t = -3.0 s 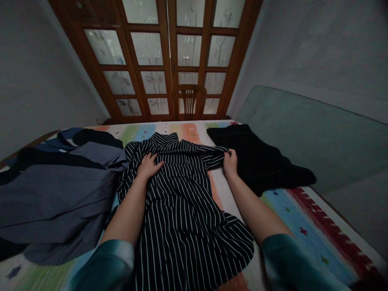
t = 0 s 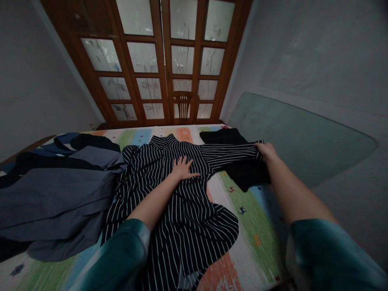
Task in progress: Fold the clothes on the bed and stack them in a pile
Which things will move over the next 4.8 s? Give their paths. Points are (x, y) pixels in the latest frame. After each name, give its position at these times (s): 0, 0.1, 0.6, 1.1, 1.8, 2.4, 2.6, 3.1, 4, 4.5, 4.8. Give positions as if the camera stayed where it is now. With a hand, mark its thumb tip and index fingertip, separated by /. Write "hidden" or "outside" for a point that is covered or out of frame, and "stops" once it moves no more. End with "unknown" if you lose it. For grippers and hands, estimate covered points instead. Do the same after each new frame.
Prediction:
black shirt with white stripes: (173, 194) (178, 193) (179, 197) (179, 195) (183, 191) (182, 190) (181, 190) (176, 190) stops
left hand: (200, 174)/(193, 160) (202, 167)/(197, 157) (178, 151)/(182, 154) (165, 160)/(163, 154) (182, 164)/(173, 156) (173, 159)/(169, 156) (167, 159)/(167, 155) (145, 163)/(133, 160) (131, 150)/(135, 152) (107, 142)/(101, 131) unknown
right hand: (252, 146)/(252, 146) (255, 137)/(256, 136) (201, 144)/(200, 143) (197, 166)/(197, 161) (195, 161)/(196, 154) (186, 170)/(189, 160) stops

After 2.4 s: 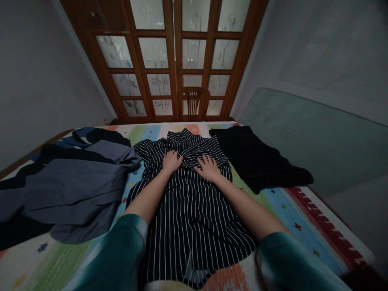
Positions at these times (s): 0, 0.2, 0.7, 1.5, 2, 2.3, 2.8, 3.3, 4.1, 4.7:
black shirt with white stripes: (190, 188) (188, 187) (183, 186) (181, 185) (181, 185) (181, 186) (182, 186) (184, 185) stops
left hand: (181, 156)/(178, 152) (176, 155)/(175, 151) (154, 159)/(142, 155) (141, 145)/(144, 147) (118, 137)/(113, 126) unknown

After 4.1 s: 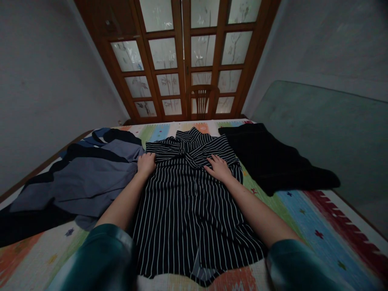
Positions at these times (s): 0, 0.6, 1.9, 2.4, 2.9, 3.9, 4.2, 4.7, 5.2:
black shirt with white stripes: (192, 184) (195, 183) (196, 185) (194, 185) (193, 185) (193, 185) (193, 185) (194, 188) (194, 195)
left hand: (153, 161)/(155, 159) (178, 154)/(180, 154) (188, 152)/(183, 146) (156, 161)/(153, 152) (150, 169)/(148, 166) (172, 154)/(164, 148) (170, 153)/(163, 147) (187, 161)/(178, 154) (187, 163)/(180, 154)

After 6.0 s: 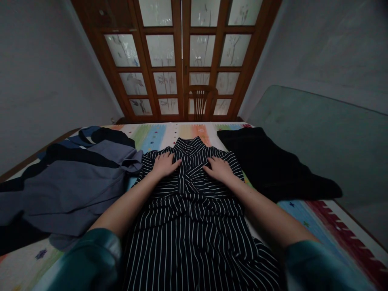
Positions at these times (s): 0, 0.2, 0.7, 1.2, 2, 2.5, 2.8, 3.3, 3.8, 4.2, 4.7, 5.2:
black shirt with white stripes: (190, 209) (189, 207) (190, 202) (190, 202) (188, 204) (191, 201) (191, 195) (191, 186) (188, 186) (188, 180) (189, 173) (187, 179)
left hand: (180, 161)/(174, 155) (176, 147)/(173, 144) (178, 147)/(177, 146) (174, 145)/(175, 145) (188, 158)/(181, 151) (186, 156)/(177, 149) (186, 151)/(177, 145) (183, 145)/(176, 140) (179, 174)/(170, 164) unknown
right hand: (203, 167)/(207, 159) (204, 148)/(203, 145) (200, 143)/(199, 142) (205, 145)/(202, 144) (194, 156)/(199, 150) (194, 153)/(199, 147) (192, 154)/(200, 146) (194, 148)/(198, 142) (197, 168)/(204, 159) unknown

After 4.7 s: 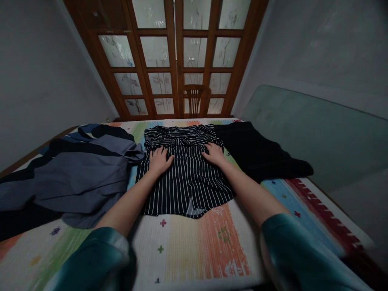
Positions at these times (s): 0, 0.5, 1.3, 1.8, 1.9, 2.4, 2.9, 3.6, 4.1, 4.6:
black shirt with white stripes: (186, 162) (184, 165) (186, 168) (186, 169) (186, 169) (186, 171) (185, 160) (187, 166) (185, 151) (188, 162)
left hand: (172, 156)/(167, 149) (151, 179)/(143, 170) (141, 179)/(138, 185) (141, 191)/(145, 177) (139, 186)/(143, 177) (139, 199)/(144, 190) (146, 170)/(149, 159) (137, 183)/(136, 182) (149, 149)/(150, 151) (138, 164)/(138, 168)
right hand: (203, 152)/(204, 145) (226, 170)/(229, 175) (237, 166)/(239, 173) (234, 175)/(231, 166) (239, 168)/(235, 163) (237, 177)/(231, 168) (234, 162)/(228, 155) (244, 174)/(240, 176) (219, 146)/(218, 149) (234, 162)/(234, 165)

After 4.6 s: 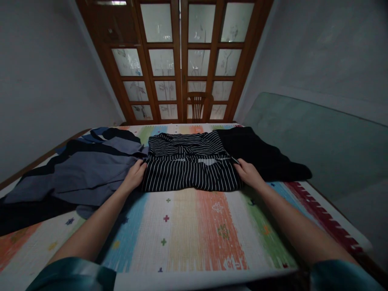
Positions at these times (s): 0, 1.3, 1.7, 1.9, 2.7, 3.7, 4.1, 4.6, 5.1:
black shirt with white stripes: (190, 163) (191, 174) (190, 159) (190, 161) (189, 165) (188, 168) (190, 167) stops
left hand: (145, 163)/(145, 168) (150, 160)/(153, 163) (140, 132)/(145, 130) (150, 139)/(146, 135) (164, 164)/(157, 159) (150, 150)/(151, 150) (164, 153)/(160, 150) (158, 156)/(157, 157) (167, 146)/(167, 142)
right hand: (234, 164)/(234, 168) (230, 161)/(228, 163) (245, 129)/(238, 129) (226, 138)/(225, 136) (215, 163)/(220, 158) (219, 158)/(221, 154) (219, 150)/(221, 147) (225, 148)/(225, 150) (217, 147)/(216, 144)

